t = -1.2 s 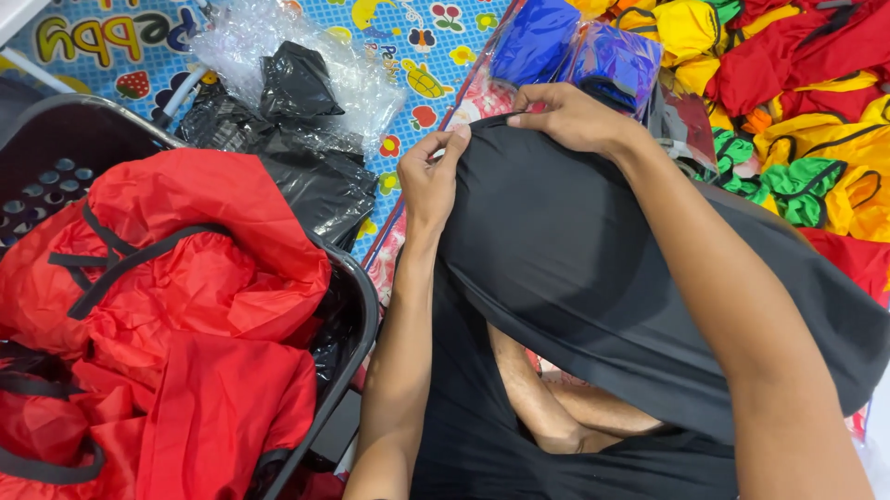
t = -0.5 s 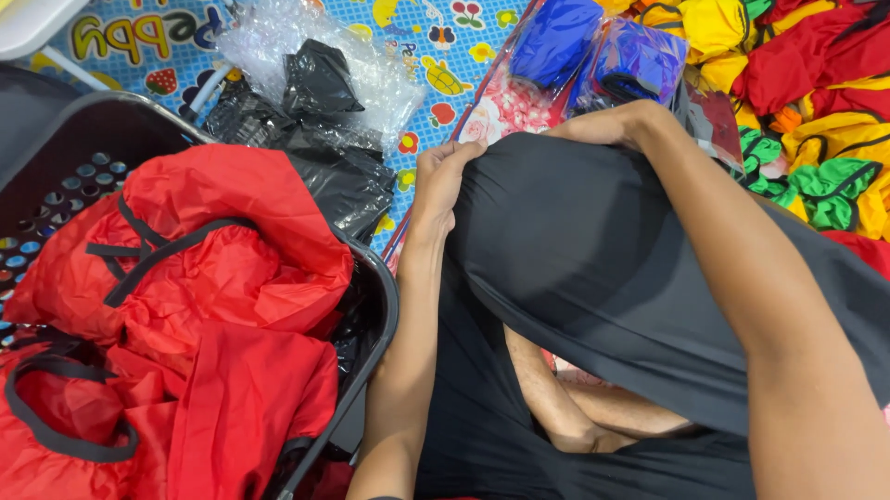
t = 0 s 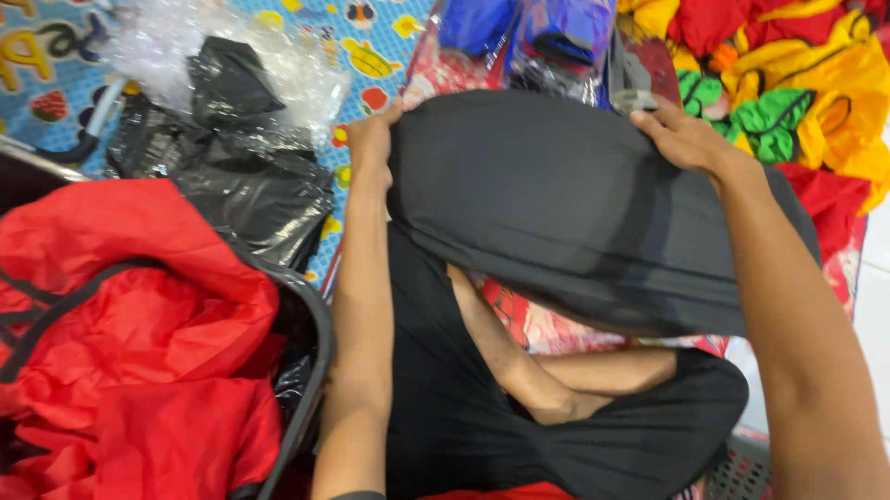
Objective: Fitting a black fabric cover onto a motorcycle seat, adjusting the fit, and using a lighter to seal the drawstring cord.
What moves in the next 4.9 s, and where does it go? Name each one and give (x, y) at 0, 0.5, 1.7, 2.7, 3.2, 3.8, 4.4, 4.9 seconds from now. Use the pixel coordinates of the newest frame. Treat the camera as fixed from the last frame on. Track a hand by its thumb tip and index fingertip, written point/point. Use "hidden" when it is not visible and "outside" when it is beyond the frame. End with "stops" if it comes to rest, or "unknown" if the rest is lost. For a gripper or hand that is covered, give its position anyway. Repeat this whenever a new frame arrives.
motorcycle seat with black fabric cover: (591, 215) (599, 237) (676, 275) (651, 268) (621, 242) (593, 235) (578, 222) (585, 222)
left hand: (396, 102)/(398, 117) (393, 128)/(382, 122) (579, 335)/(570, 327) (563, 330)/(547, 334) (549, 333)/(537, 337) (545, 329)/(540, 339) (542, 329)/(535, 340) (551, 320)/(544, 330)
right hand: (640, 118)/(649, 118) (839, 305)/(850, 305) (643, 340)/(648, 338) (614, 360)/(616, 357) (665, 336)/(667, 335) (637, 143)/(643, 164) (633, 146)/(640, 141) (626, 151)/(634, 154)

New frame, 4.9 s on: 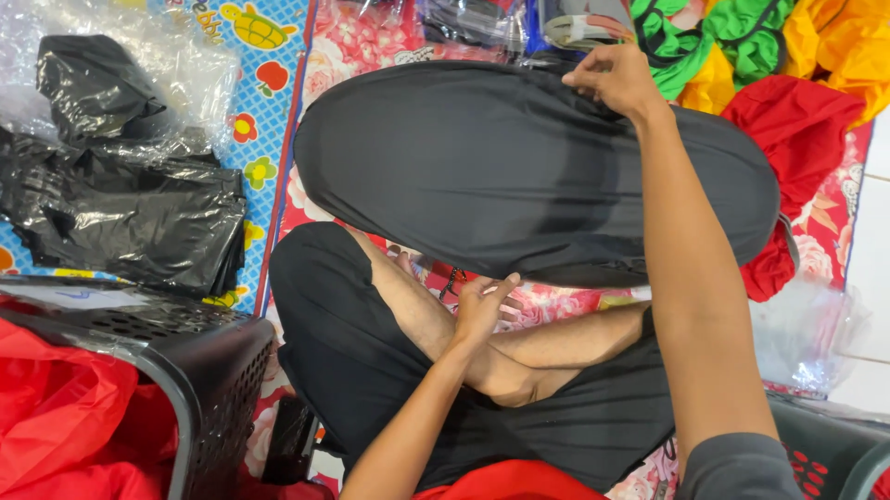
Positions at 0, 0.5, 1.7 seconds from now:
motorcycle seat with black fabric cover: (535, 169) (558, 183) (562, 190)
right hand: (569, 81)/(579, 82) (582, 113)/(582, 101) (586, 299)/(610, 258)

